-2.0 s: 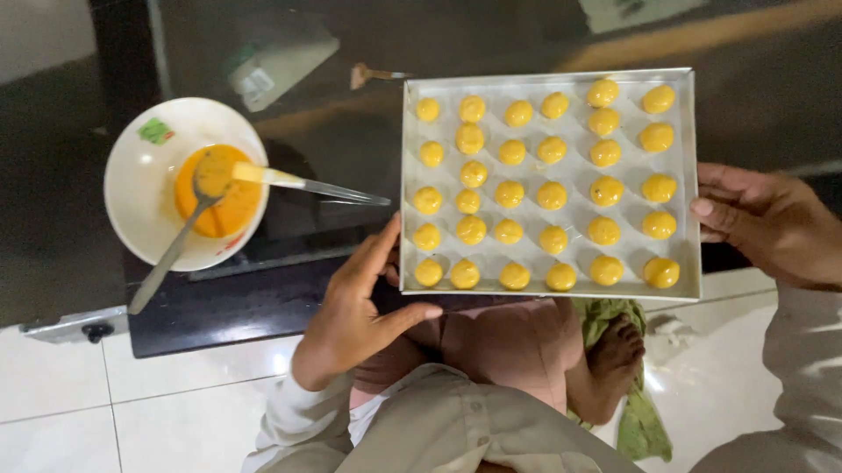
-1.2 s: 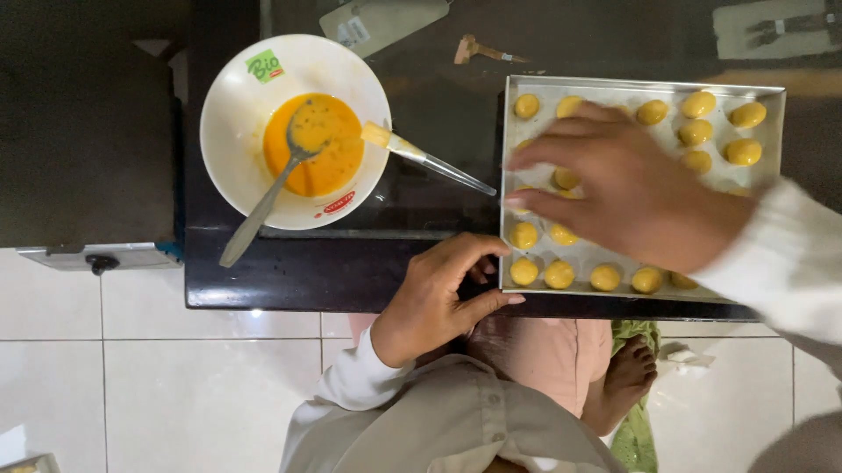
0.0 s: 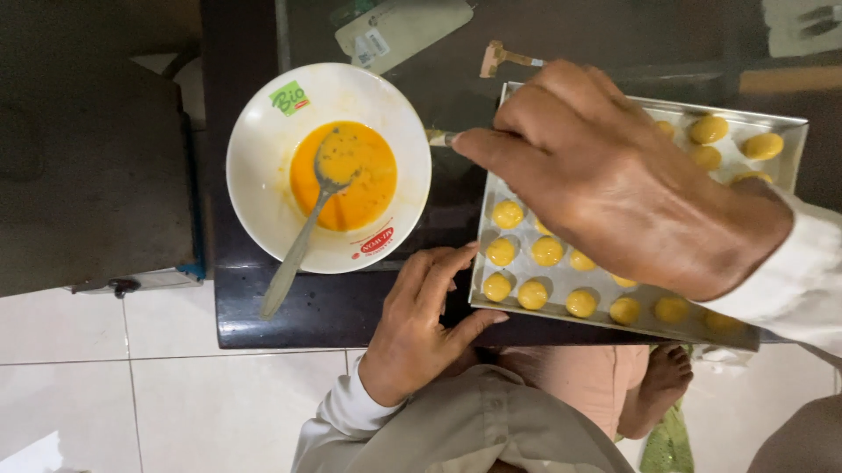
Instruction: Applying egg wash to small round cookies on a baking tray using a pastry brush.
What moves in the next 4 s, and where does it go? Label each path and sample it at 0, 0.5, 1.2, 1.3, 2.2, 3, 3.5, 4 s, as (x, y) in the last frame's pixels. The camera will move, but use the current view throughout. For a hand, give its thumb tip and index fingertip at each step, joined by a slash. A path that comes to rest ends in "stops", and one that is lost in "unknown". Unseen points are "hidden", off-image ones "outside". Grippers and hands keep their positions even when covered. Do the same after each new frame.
metal baking tray of cookies: (634, 217) (616, 221) (635, 223) (633, 222) (631, 216) stops
pastry brush with clear handle: (450, 138) (395, 152) (646, 122) (655, 121) (629, 135) (630, 138) (619, 141) (630, 147)
left hand: (503, 314)/(474, 246) (497, 318)/(475, 259) (502, 328)/(483, 277) (502, 327)/(483, 275) (494, 308)/(479, 277) (491, 310)/(479, 283) (495, 311)/(480, 285) (497, 318)/(479, 300)
right hand: (505, 155)/(461, 132) (456, 153)/(418, 154) (725, 121)/(691, 106) (713, 126)/(696, 101) (659, 149)/(652, 139) (665, 149)/(654, 148) (642, 165)/(642, 147) (660, 169)/(656, 155)

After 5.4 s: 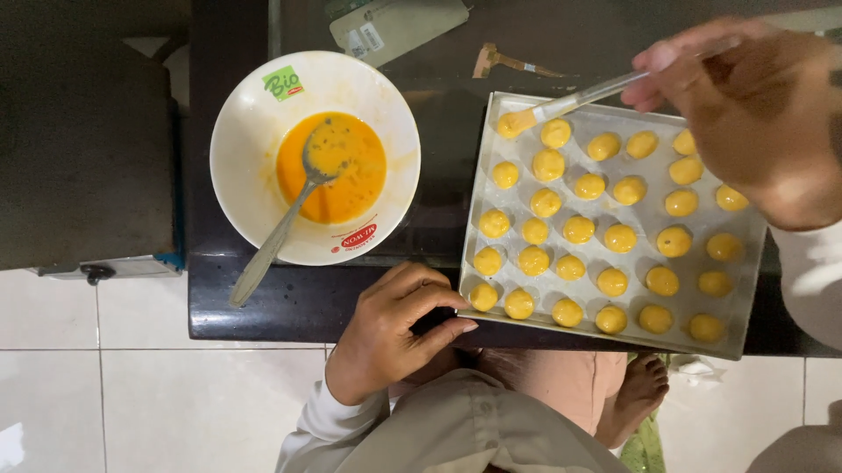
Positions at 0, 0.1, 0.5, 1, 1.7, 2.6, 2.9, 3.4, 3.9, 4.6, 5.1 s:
pastry brush with clear handle: (618, 85) (632, 70) (597, 178) (624, 185) (681, 116) (687, 130) (627, 165) (397, 172) (580, 126) (566, 215) (582, 235)
left hand: (473, 320)/(463, 306) (476, 323)/(463, 306) (477, 322)/(464, 307) (475, 319)/(463, 313) (470, 319)/(458, 315) (472, 319)/(457, 316) stops
right hand: (650, 39)/(647, 69) (680, 23)/(667, 55) (602, 217)/(609, 194) (624, 223)/(625, 209) (728, 91)/(704, 107) (722, 117)/(692, 140) (647, 175)/(637, 170) (424, 198)/(407, 182) (622, 105)/(610, 115) (596, 246)/(582, 233) (610, 271)/(598, 251)

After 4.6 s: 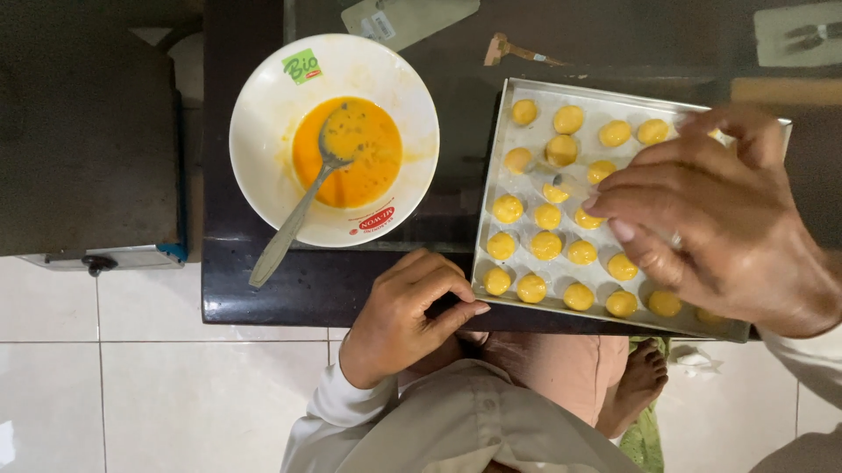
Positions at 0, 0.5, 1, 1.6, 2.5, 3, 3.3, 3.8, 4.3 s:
pastry brush with clear handle: (585, 194) (599, 215) (575, 216) (574, 266) (570, 255) (577, 268) (568, 282) (562, 316) (547, 307)
left hand: (486, 304)/(467, 300) (487, 304)/(468, 300) (486, 304)/(470, 300) (491, 308)/(468, 299) (489, 308)/(469, 298) (488, 305)/(471, 299) (486, 301)/(474, 299) (484, 301)/(469, 300) (489, 331)/(451, 287)
right hand: (616, 223)/(600, 212) (628, 249)/(614, 231) (600, 249)/(581, 234) (603, 309)/(578, 294) (587, 289)/(573, 267) (593, 304)/(585, 286) (592, 328)/(576, 305) (587, 377)/(571, 334) (565, 352)/(549, 323)

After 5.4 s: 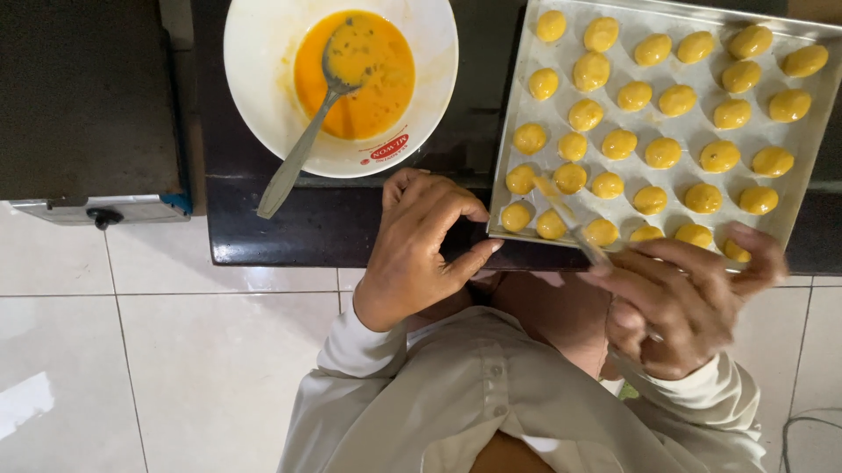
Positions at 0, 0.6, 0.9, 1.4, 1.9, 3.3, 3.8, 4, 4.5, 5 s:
pastry brush with clear handle: (591, 251) (589, 270) (599, 270) (428, 132) (605, 242) (599, 305) (676, 203) (628, 185) (667, 181) (630, 147)
left hand: (502, 237)/(477, 224) (502, 235)/(481, 230) (500, 237)/(480, 240) (487, 237)/(476, 238) (497, 239)/(468, 242) (499, 235)/(476, 239) (503, 236)/(483, 239) stops
right hand: (629, 300)/(598, 270) (632, 327)/(595, 283) (647, 342)/(612, 282) (437, 156)/(440, 138) (675, 292)/(631, 255) (659, 369)/(628, 338) (716, 259)/(684, 217) (648, 224)/(629, 202) (701, 234)/(680, 207) (660, 178)/(636, 163)

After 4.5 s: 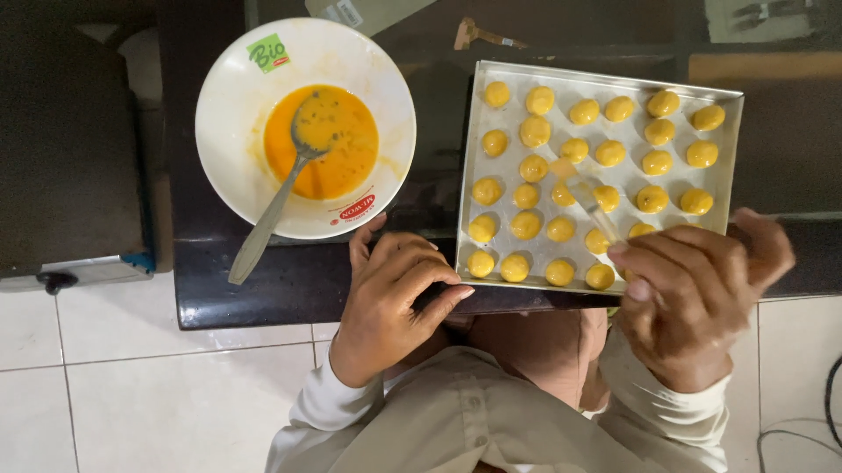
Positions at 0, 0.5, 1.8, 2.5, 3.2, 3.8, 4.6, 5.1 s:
pastry brush with clear handle: (606, 230) (572, 201) (582, 150) (582, 196) (588, 184) (610, 188) (614, 251) (609, 246)
right hand: (640, 277)/(621, 252) (600, 228)/(579, 215) (606, 176)/(587, 158) (601, 227)/(586, 209) (624, 186)/(606, 181) (650, 196)/(624, 194) (659, 286)/(620, 265) (675, 264)/(627, 254)

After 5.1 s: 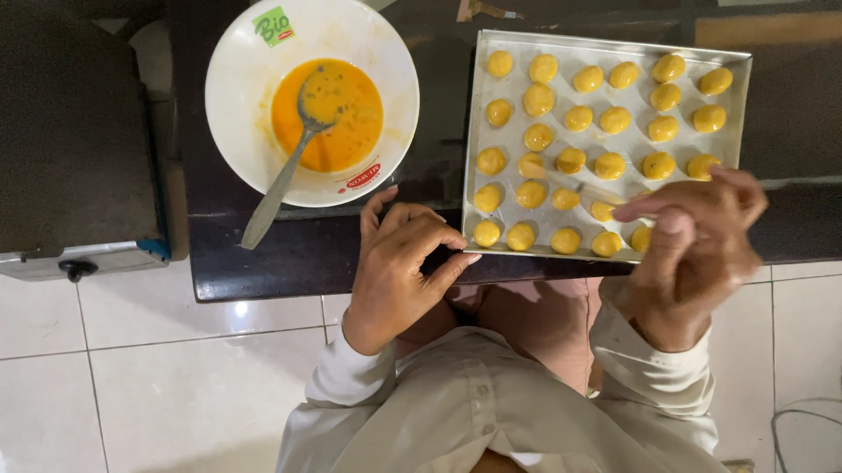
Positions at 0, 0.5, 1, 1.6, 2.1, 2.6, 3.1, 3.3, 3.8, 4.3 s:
pastry brush with clear handle: (612, 200) (582, 227) (582, 256) (588, 259) (597, 253) (594, 299) (608, 267) (620, 264) (591, 305) (522, 146)
right hand: (678, 211)/(631, 209) (623, 255)/(592, 239) (620, 305)/(594, 274) (629, 309)/(602, 279) (640, 301)/(612, 271) (649, 357)/(615, 328) (678, 299)/(625, 284) (712, 277)/(660, 269) (647, 366)/(620, 334) (597, 174)/(536, 145)

